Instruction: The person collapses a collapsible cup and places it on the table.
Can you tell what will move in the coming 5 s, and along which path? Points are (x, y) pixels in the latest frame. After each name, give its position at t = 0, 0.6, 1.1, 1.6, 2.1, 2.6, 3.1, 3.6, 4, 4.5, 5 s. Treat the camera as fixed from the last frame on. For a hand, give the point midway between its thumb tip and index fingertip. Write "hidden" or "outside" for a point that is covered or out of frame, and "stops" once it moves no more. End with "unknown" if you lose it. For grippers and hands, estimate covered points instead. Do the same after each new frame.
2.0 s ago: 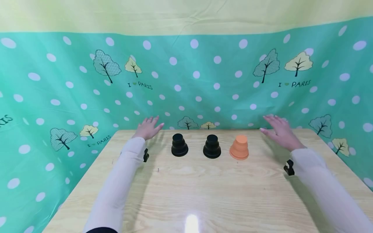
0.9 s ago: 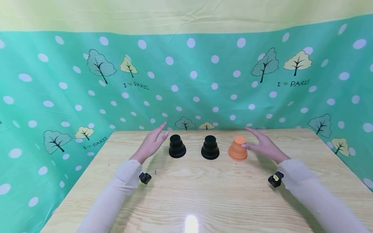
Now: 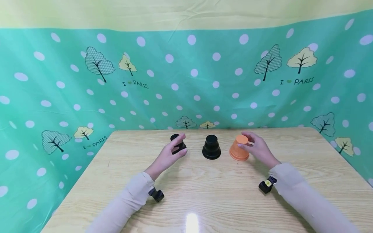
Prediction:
orange collapsible cup: (240, 148) (239, 148) (237, 149) (229, 151) (219, 153) (213, 154) (210, 156) (209, 157) (210, 157) (211, 157) (212, 159)
left hand: (183, 142) (197, 148) (202, 149) (202, 147) (202, 145) (203, 145) (205, 148) stops
right hand: (239, 139) (239, 141) (238, 142) (230, 146) (221, 152) (213, 155) (211, 158) (209, 160) (218, 152) (218, 145) (213, 150)

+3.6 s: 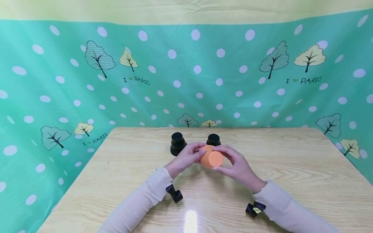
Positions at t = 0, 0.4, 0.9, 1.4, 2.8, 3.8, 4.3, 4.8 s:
right hand: (211, 160) (220, 152) (221, 145) (216, 150) (214, 150) (216, 146) stops

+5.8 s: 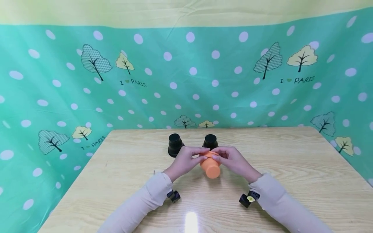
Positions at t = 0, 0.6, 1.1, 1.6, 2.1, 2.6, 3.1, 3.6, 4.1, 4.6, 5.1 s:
orange collapsible cup: (211, 164) (210, 160) (213, 154) (210, 154) (209, 156) (211, 161) (209, 162) (211, 159) (211, 159) (208, 160) (210, 165)
left hand: (207, 155) (204, 150) (204, 148) (203, 148) (203, 147) (207, 151) (206, 153) (203, 152) (204, 153) (202, 152) (205, 156)
right hand: (209, 156) (211, 151) (215, 146) (214, 146) (212, 149) (208, 154) (208, 156) (212, 153) (213, 153) (212, 154) (207, 159)

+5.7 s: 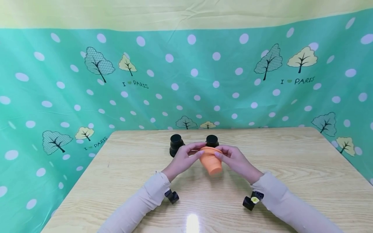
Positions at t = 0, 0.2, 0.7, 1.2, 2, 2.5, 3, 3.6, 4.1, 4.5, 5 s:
left hand: (203, 149) (203, 148) (204, 149) (205, 150) (203, 150) (205, 153) (207, 159) (207, 161) (206, 161) (206, 156) (205, 152)

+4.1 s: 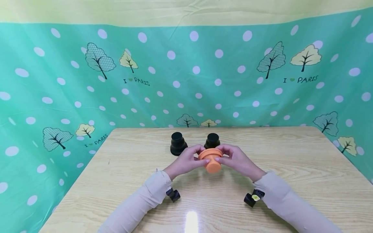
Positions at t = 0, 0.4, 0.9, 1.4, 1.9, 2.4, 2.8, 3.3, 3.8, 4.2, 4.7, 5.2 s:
orange collapsible cup: (212, 159) (211, 157) (215, 152) (214, 152) (212, 153) (211, 155) (211, 155) (213, 156) (212, 157) (211, 154) (212, 159) (211, 159)
left hand: (207, 160) (207, 155) (207, 150) (208, 151) (208, 152) (207, 153) (206, 152) (207, 154) (207, 155) (206, 149) (208, 154) (208, 151)
right hand: (211, 157) (212, 153) (217, 148) (217, 148) (215, 150) (213, 151) (212, 151) (214, 152) (213, 153) (214, 151) (209, 159) (208, 159)

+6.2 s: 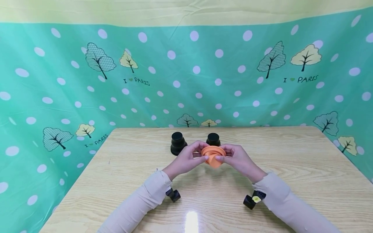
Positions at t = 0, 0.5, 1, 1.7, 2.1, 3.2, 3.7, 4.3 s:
right hand: (212, 155) (212, 156) (209, 156) (212, 154) (212, 154) (208, 154) (211, 153) (216, 148)

